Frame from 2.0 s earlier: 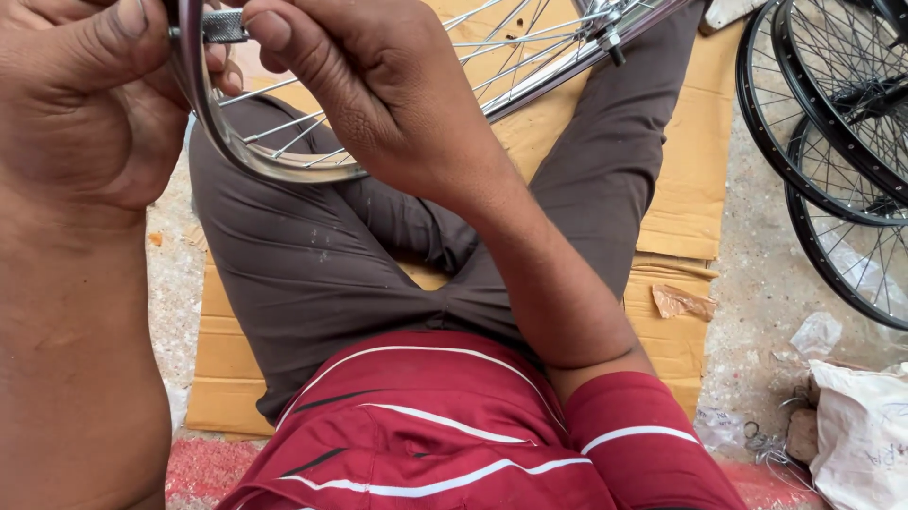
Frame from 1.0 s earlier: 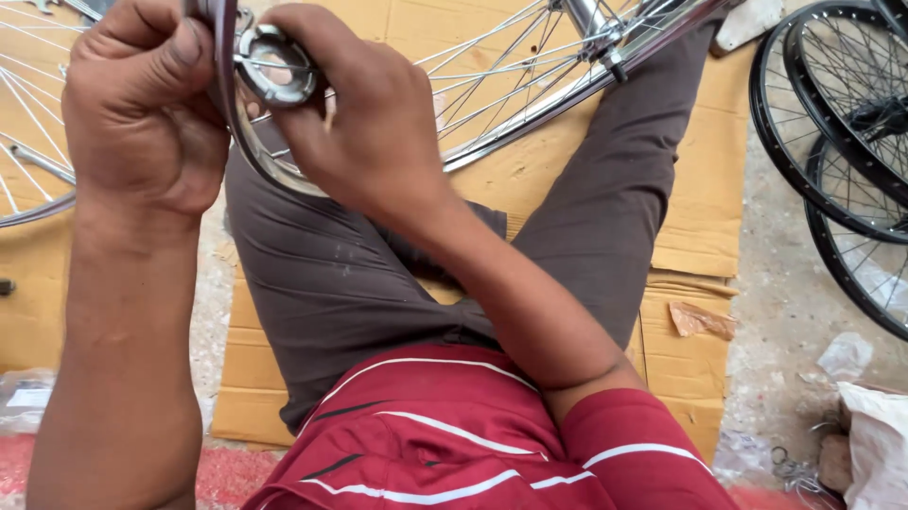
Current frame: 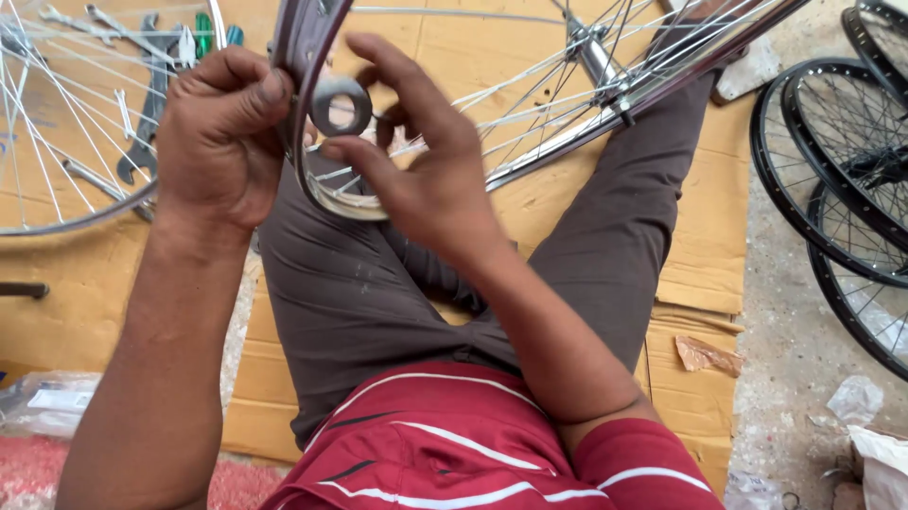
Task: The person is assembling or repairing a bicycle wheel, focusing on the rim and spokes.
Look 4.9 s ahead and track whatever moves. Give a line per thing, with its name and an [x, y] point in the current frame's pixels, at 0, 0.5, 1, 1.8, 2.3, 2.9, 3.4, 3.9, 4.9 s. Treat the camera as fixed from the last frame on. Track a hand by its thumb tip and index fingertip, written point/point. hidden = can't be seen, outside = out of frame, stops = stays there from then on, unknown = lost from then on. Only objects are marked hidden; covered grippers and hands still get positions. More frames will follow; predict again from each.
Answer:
chrome spoked bicycle wheel: [567, 64] [577, 61] [583, 53] [584, 52] [566, 58] [574, 58] [587, 71] [588, 59] [592, 57]
round metal spoke wrench: [340, 108] [350, 106] [345, 113] [341, 110] [344, 125] [349, 127] [370, 151] [375, 143] [383, 145]
left hand: [276, 82]/[277, 95] [279, 91]/[277, 98] [278, 89]/[273, 93] [284, 85]/[275, 89] [285, 89]/[279, 94] [291, 102]/[280, 104] [318, 124]/[308, 125] [328, 127]/[320, 128] [326, 130]/[317, 131]
right hand: [329, 140]/[352, 52] [334, 128]/[348, 52] [345, 111]/[335, 64] [341, 133]/[349, 87] [346, 140]/[358, 101] [343, 167]/[363, 100] [365, 156]/[370, 107] [376, 166]/[387, 125] [386, 164]/[394, 112]

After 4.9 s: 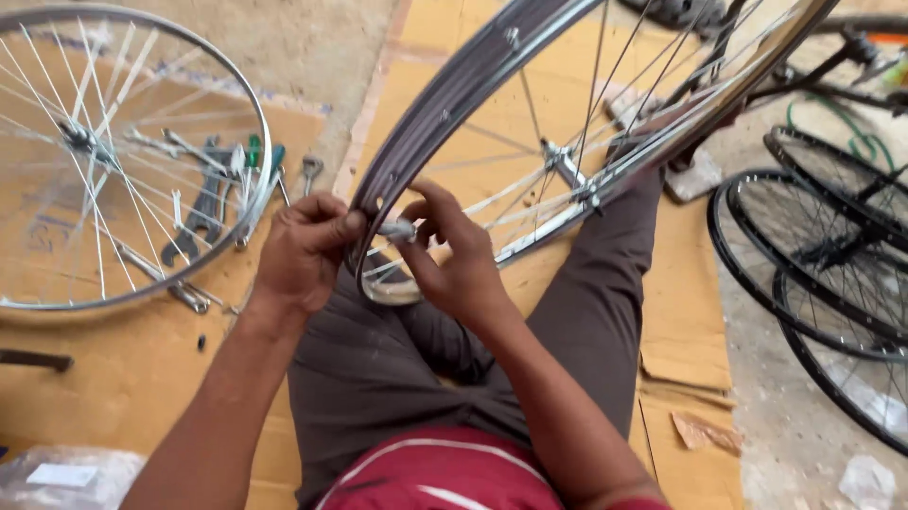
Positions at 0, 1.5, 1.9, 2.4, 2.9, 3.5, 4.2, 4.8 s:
chrome spoked bicycle wheel: [560, 164] [584, 169] [556, 167] [547, 165] [542, 169] [540, 167] [539, 171] [547, 166]
round metal spoke wrench: [399, 229] [446, 171] [374, 182] [362, 178] [370, 192] [368, 189] [370, 200] [367, 198]
left hand: [352, 219]/[345, 220] [365, 162]/[379, 132] [320, 170]/[335, 150] [321, 154]/[330, 138] [338, 167]/[340, 151] [330, 169]/[332, 155] [333, 186]/[336, 172] [336, 188]/[339, 173]
right hand: [400, 244]/[408, 205] [442, 197]/[460, 160] [385, 193]/[380, 168] [363, 195]/[367, 159] [359, 195]/[373, 151] [369, 218]/[377, 181] [369, 212]/[379, 175] [382, 184]/[359, 186]

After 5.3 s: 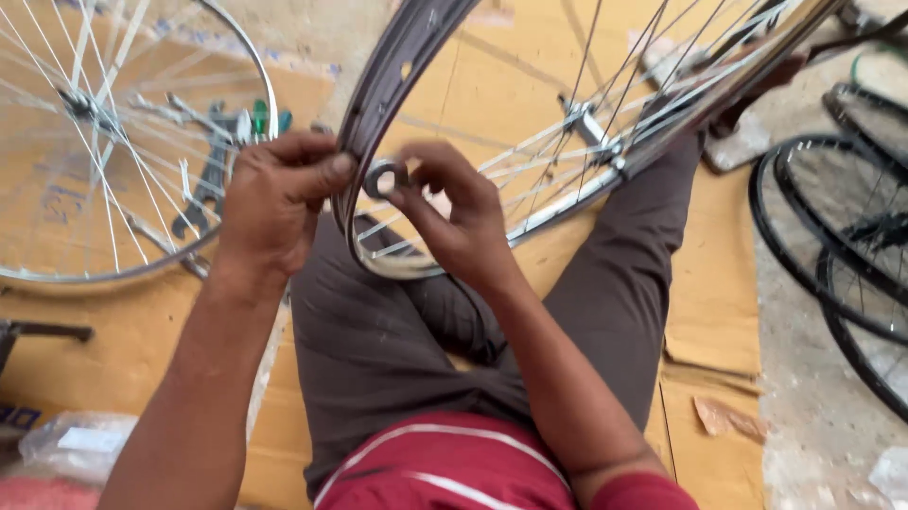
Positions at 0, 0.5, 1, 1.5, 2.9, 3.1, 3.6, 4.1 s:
chrome spoked bicycle wheel: [582, 127] [596, 136] [591, 135] [602, 138] [594, 97] [546, 107] [598, 144] [578, 155]
round metal spoke wrench: [384, 178] [390, 184] [399, 182] [393, 183] [492, 144] [466, 156] [420, 170] [398, 197]
left hand: [340, 162]/[336, 142] [347, 164]/[346, 144] [350, 164]/[343, 142] [353, 169]/[350, 147] [416, 208]/[445, 237] [390, 198]/[423, 244] [379, 157]/[390, 228] [363, 183]/[397, 211]
right hand: [386, 197]/[399, 163] [383, 192]/[386, 144] [398, 206]/[415, 174] [390, 193]/[389, 146] [488, 173]/[503, 149] [472, 181]/[478, 157] [434, 150]/[428, 159] [406, 232]/[417, 191]

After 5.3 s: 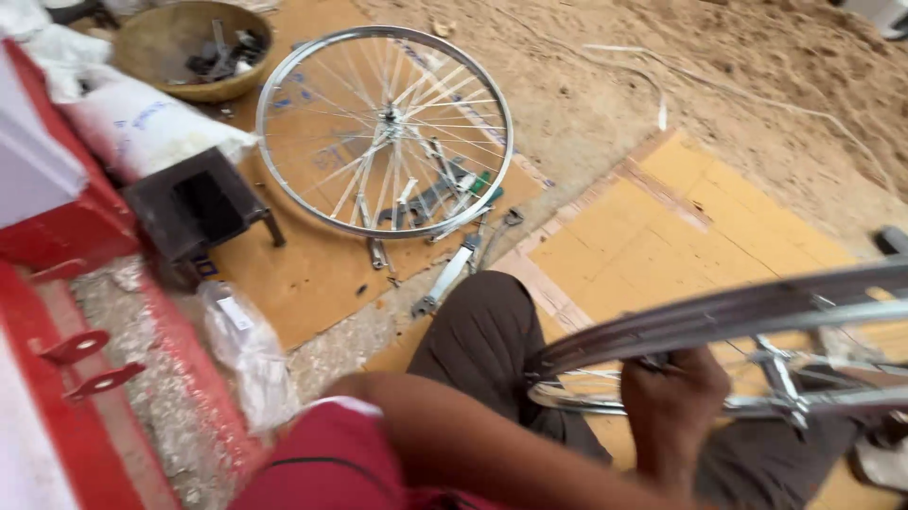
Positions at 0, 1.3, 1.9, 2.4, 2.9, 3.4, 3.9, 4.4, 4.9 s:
chrome spoked bicycle wheel: [776, 368] [824, 385] [812, 374] [828, 379] [866, 392] [859, 406] [857, 412] [860, 429] [853, 427]
round metal spoke wrench: [654, 361] [615, 340] [627, 328] [620, 318] [736, 297] [741, 315] [705, 309] [724, 322] [710, 338]
left hand: [758, 392]/[761, 300] [853, 325]/[834, 320] unknown
right hand: [624, 330]/[649, 327] [605, 351]/[625, 336] [621, 339]/[640, 329] [620, 315]/[635, 299] [740, 303]/[764, 282] [698, 296]/[740, 303] [688, 286]/[731, 277] [743, 313]/[751, 295] [694, 341]/[719, 305]

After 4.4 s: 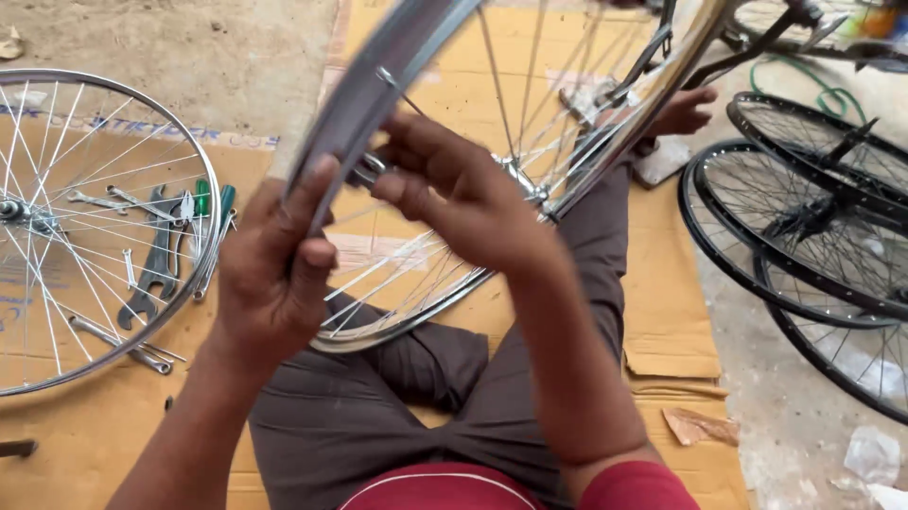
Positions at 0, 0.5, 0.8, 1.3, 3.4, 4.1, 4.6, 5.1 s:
chrome spoked bicycle wheel: [522, 178] [523, 177] [513, 170] [529, 129] [477, 216] [488, 205] [503, 177] [496, 180]
round metal spoke wrench: [369, 169] [376, 193] [379, 179] hidden hidden hidden [299, 170] [296, 163]
left hand: [329, 238]/[322, 157] [342, 248]/[334, 177] [398, 187]/[373, 67] [407, 235]/[346, 120] unknown
right hand: [370, 149]/[371, 119] [363, 211]/[356, 154] [388, 197]/[382, 166] [444, 161]/[418, 147] [341, 174]/[353, 176] [312, 211]/[340, 176] [277, 179]/[285, 96] [300, 172]/[302, 122]

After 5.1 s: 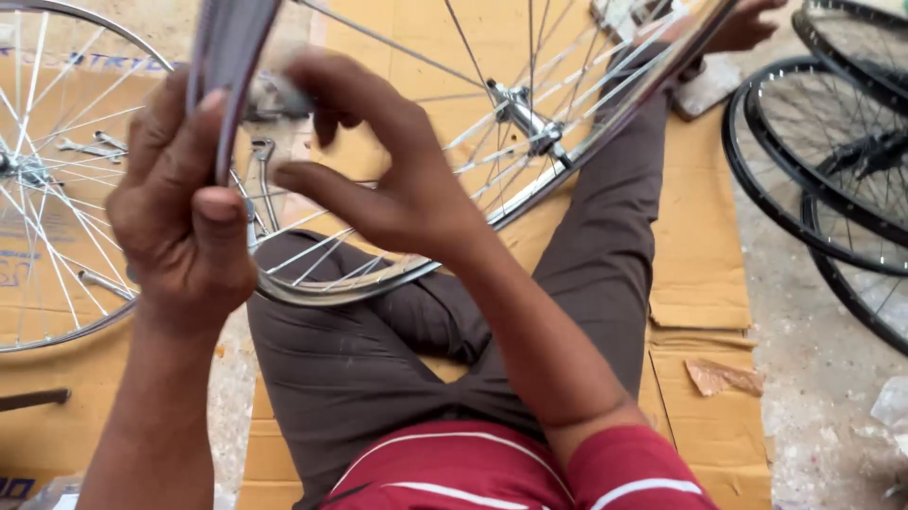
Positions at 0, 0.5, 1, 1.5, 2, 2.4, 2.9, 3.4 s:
chrome spoked bicycle wheel: [514, 111] [516, 113] [518, 117] [513, 112] [520, 127] [527, 126] [534, 114] [553, 114]
round metal spoke wrench: [277, 96] [295, 104] [309, 123] [320, 146] [306, 137] [294, 145] [306, 137] [286, 165]
left hand: [235, 195]/[232, 96] [246, 199]/[242, 100] [255, 215]/[253, 116] [263, 212]/[257, 120] [266, 217]/[259, 124] [254, 224]/[247, 130] [255, 237]/[213, 131] [280, 222]/[228, 108]
right hand: [284, 108]/[276, 43] [281, 154]/[287, 25] [275, 159]/[304, 99] [296, 124]/[303, 77] [310, 162]/[308, 71] [286, 159]/[285, 93] [299, 162]/[336, 132] [293, 178]/[288, 108]

